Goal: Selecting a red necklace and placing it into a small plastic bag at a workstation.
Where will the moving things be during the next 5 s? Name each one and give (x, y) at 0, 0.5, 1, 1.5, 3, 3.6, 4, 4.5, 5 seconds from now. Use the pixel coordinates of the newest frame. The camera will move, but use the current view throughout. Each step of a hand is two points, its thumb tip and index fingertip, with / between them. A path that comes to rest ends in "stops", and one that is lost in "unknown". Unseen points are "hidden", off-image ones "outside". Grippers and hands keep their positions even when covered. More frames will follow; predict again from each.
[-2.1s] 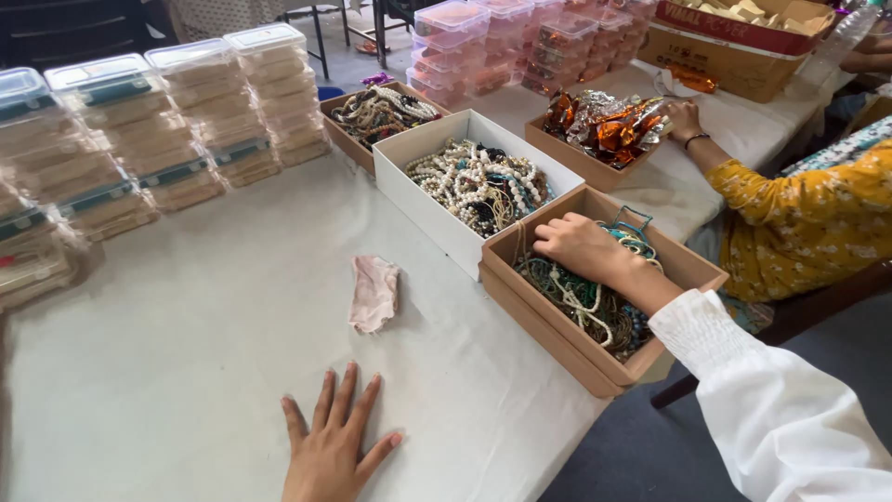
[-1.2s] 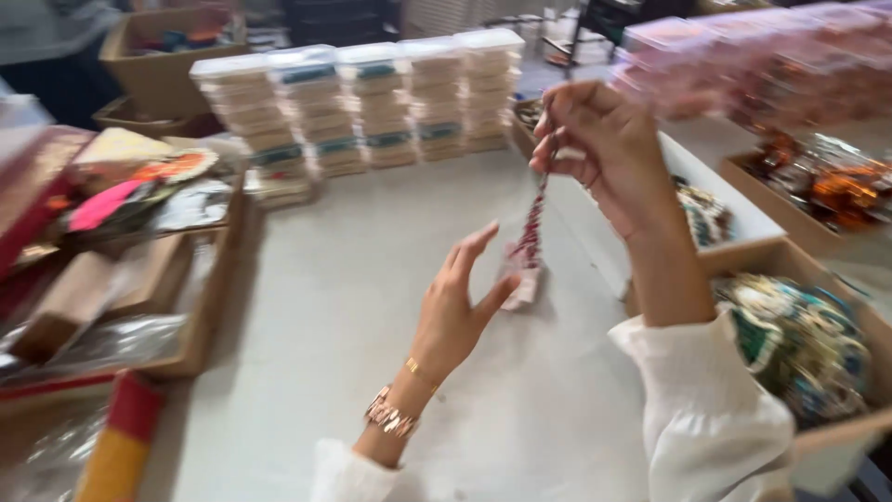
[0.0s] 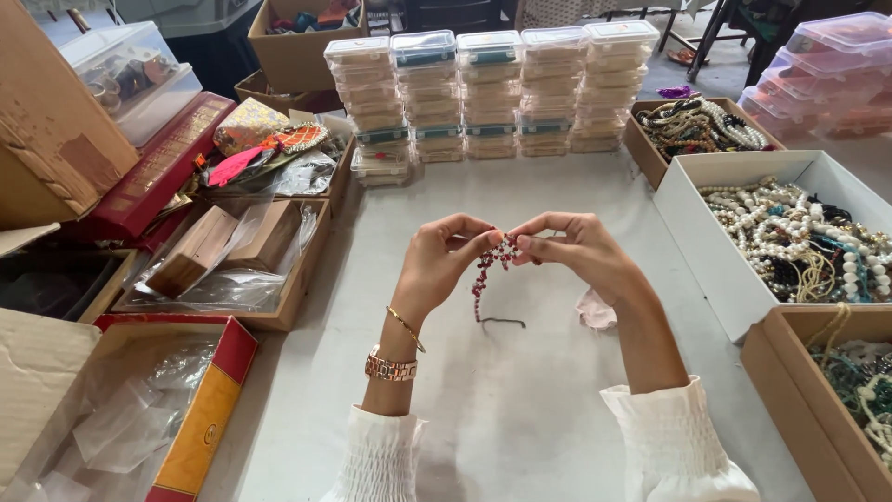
red beaded necklace: (502, 251) (522, 247) (519, 243) (524, 262) (510, 265) (508, 289) (508, 288) (505, 284) (495, 278)
left hand: (496, 237)/(492, 234) (517, 276)/(515, 233) (501, 240)/(486, 225) (495, 253)/(492, 252) (418, 258)/(418, 261) (423, 280)/(413, 274) (477, 297)/(471, 291) (470, 254)/(467, 274) (453, 278)/(441, 271)
right hand: (521, 246)/(513, 238) (558, 217)/(544, 210) (552, 264)/(552, 237) (566, 262)/(560, 249) (580, 261)/(576, 252) (561, 289)/(565, 277) (530, 303)/(526, 288) (535, 286)/(531, 281) (541, 272)/(539, 270)

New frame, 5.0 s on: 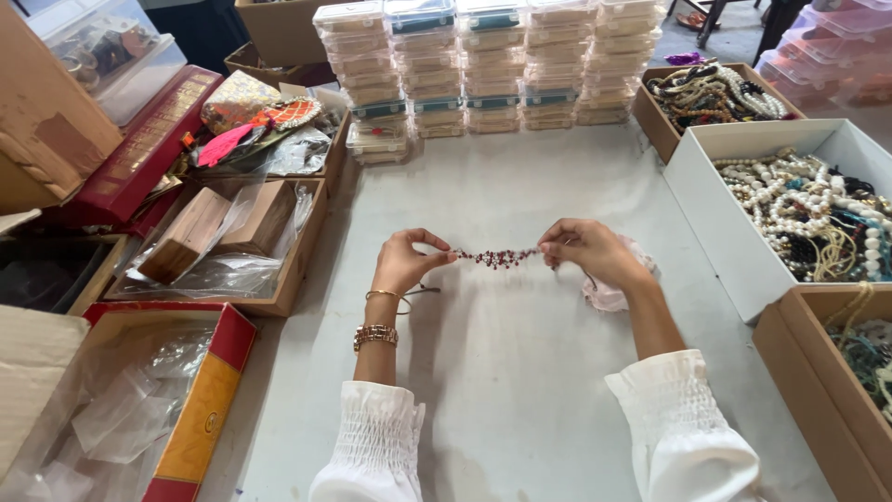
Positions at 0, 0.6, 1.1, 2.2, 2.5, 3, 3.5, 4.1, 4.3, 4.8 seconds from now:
red beaded necklace: (499, 258) (502, 274) (504, 286) (509, 264) (509, 245) (515, 262) (519, 263) (503, 265) (533, 252) (535, 246)
small pale pink cloth: (608, 291) (608, 291) (608, 291) (608, 291) (608, 291) (608, 291) (619, 276) (531, 255) (556, 238) (549, 230)
left hand: (456, 259)/(444, 251) (448, 251)/(446, 255) (445, 289)/(446, 288) (453, 266)/(450, 253) (437, 244)/(433, 241) (440, 302)/(440, 280) (432, 311)/(428, 289) (441, 302)/(433, 292) (435, 294)/(429, 288) (471, 310)/(474, 284)
right hand: (547, 250)/(545, 248) (541, 271)/(540, 264) (545, 277)/(543, 272) (562, 257)/(556, 250) (575, 232)/(572, 223) (587, 216)/(595, 192) (620, 261)/(621, 248) (548, 260)/(530, 255) (570, 247)/(558, 243) (560, 237)/(554, 225)

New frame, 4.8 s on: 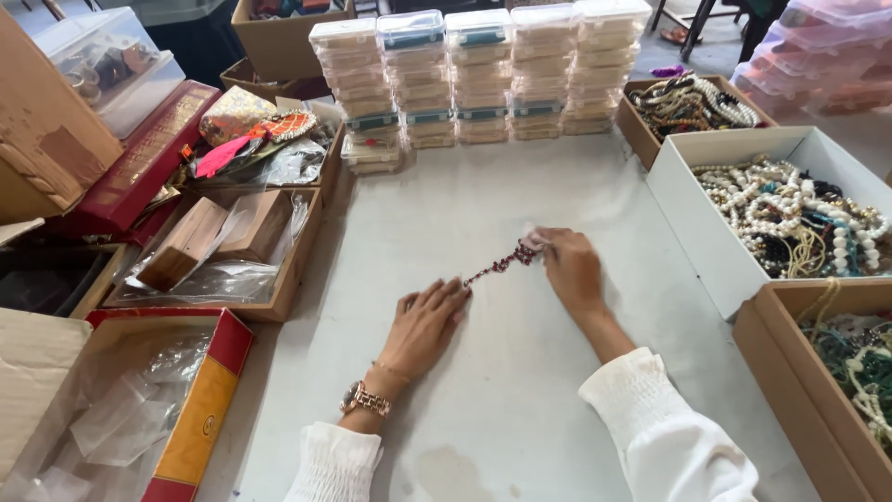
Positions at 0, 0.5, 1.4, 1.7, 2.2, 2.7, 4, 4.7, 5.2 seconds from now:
red beaded necklace: (521, 254) (523, 256) (532, 259) (493, 280) (514, 267) (510, 265) (479, 288) (518, 264) (496, 278)
small pale pink cloth: (534, 238) (540, 246) (477, 275) (502, 264) (458, 287) (538, 247) (480, 268) (452, 289) (507, 261)
left hand: (460, 317)/(463, 293) (460, 313)/(462, 305) (446, 312)/(434, 304) (444, 304)/(433, 302) (436, 303)/(425, 300) (436, 303)/(424, 299) (434, 302)/(432, 298) stops
right hand: (546, 245)/(540, 234) (565, 255)/(546, 245) (502, 281)/(484, 267) (526, 278)/(507, 270) (468, 310)/(453, 303) (550, 263)/(540, 245) (500, 284)/(484, 277) (480, 305)/(457, 295) (524, 268)/(512, 261)

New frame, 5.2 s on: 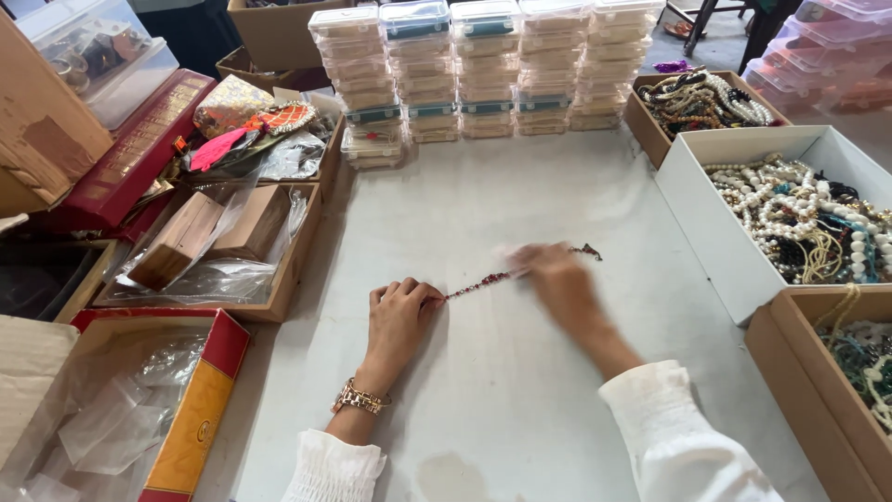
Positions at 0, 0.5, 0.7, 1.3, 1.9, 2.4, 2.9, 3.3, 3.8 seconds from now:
red beaded necklace: (502, 276) (525, 265) (496, 276) (518, 269) (524, 276) (522, 278) (550, 257) (582, 266) (590, 266)
small pale pink cloth: (514, 259) (586, 241) (512, 255) (585, 229) (574, 229) (640, 231) stops
left hand: (437, 301)/(437, 299) (437, 301)/(438, 299) (434, 300)/(434, 298) (420, 299)/(421, 296) (422, 298)/(420, 297) (423, 297)/(422, 297) (432, 300)/(428, 299) (436, 293)/(443, 290) (455, 298)/(482, 284)
right hand: (531, 266)/(518, 259) (605, 250)/(594, 238) (541, 267)/(525, 258) (596, 236)/(594, 225) (596, 240)/(595, 217) (530, 274)/(521, 255) (564, 254)/(558, 242) (515, 281)/(505, 269) (526, 273)/(519, 267)

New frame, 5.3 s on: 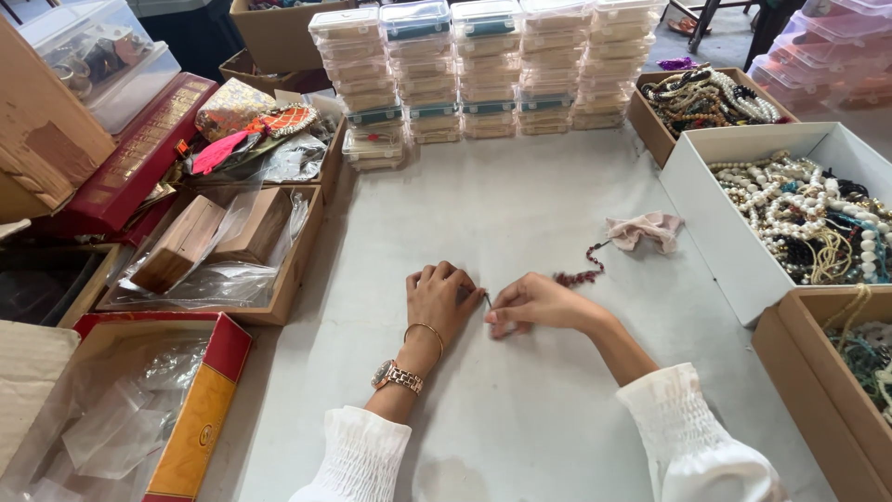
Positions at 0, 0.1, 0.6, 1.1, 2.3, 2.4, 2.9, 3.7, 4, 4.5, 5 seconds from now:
red beaded necklace: (569, 279) (529, 318) (527, 320) (533, 315) (431, 254) (434, 257) (409, 249) (404, 246) (404, 246) (406, 246) (430, 255)
left hand: (482, 291)/(468, 292) (480, 291)/(468, 291) (507, 299)/(495, 300) (486, 315)/(486, 318) (474, 287)/(470, 271) (449, 279)/(445, 269) (453, 279)/(444, 270) (509, 313)/(512, 295) (501, 305)/(498, 299) (506, 313)/(506, 292) (507, 315)/(504, 297)
right hand: (500, 316)/(496, 318) (496, 299)/(481, 297) (520, 292)/(499, 284) (546, 274)/(519, 271) (540, 274)/(522, 276) (542, 275)/(523, 277) (538, 274)/(522, 277) (531, 276)/(511, 276) (534, 275)/(522, 281) (528, 281)/(497, 266) (544, 277)/(522, 270)

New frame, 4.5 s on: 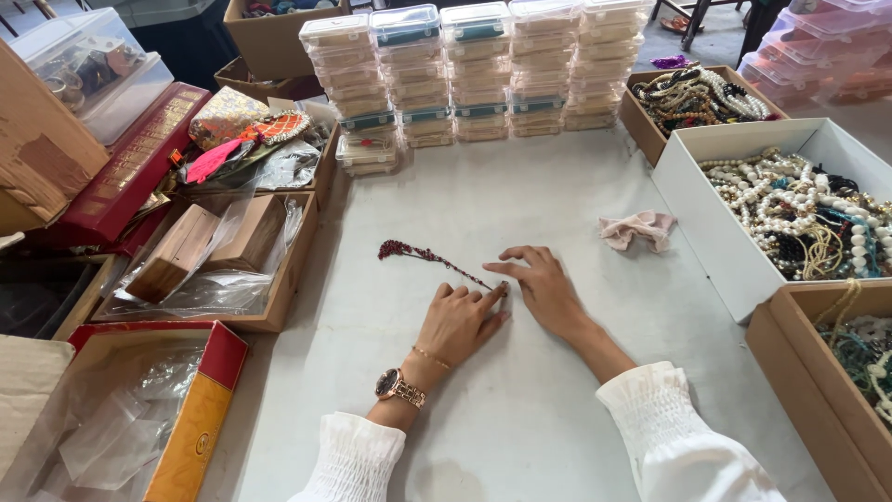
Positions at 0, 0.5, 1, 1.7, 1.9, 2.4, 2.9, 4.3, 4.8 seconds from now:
red beaded necklace: (399, 248) (423, 257) (444, 259) (465, 265) (470, 262) (542, 346) (496, 349) (434, 266) (451, 250)
left hand: (500, 313)/(500, 292) (501, 315)/(498, 297) (500, 314)/(497, 297) (499, 313)/(494, 296) (498, 313)/(495, 296) (499, 311)/(498, 294) (486, 307)/(491, 300) (399, 284)/(398, 272) (474, 308)/(478, 288)
right hand: (521, 280)/(490, 267) (537, 276)/(516, 270) (539, 273)/(524, 272) (524, 278)/(500, 274) (522, 281)/(497, 273) (541, 332)/(546, 331) (512, 290)/(500, 288) (528, 295)/(502, 299) (527, 293)/(502, 297)

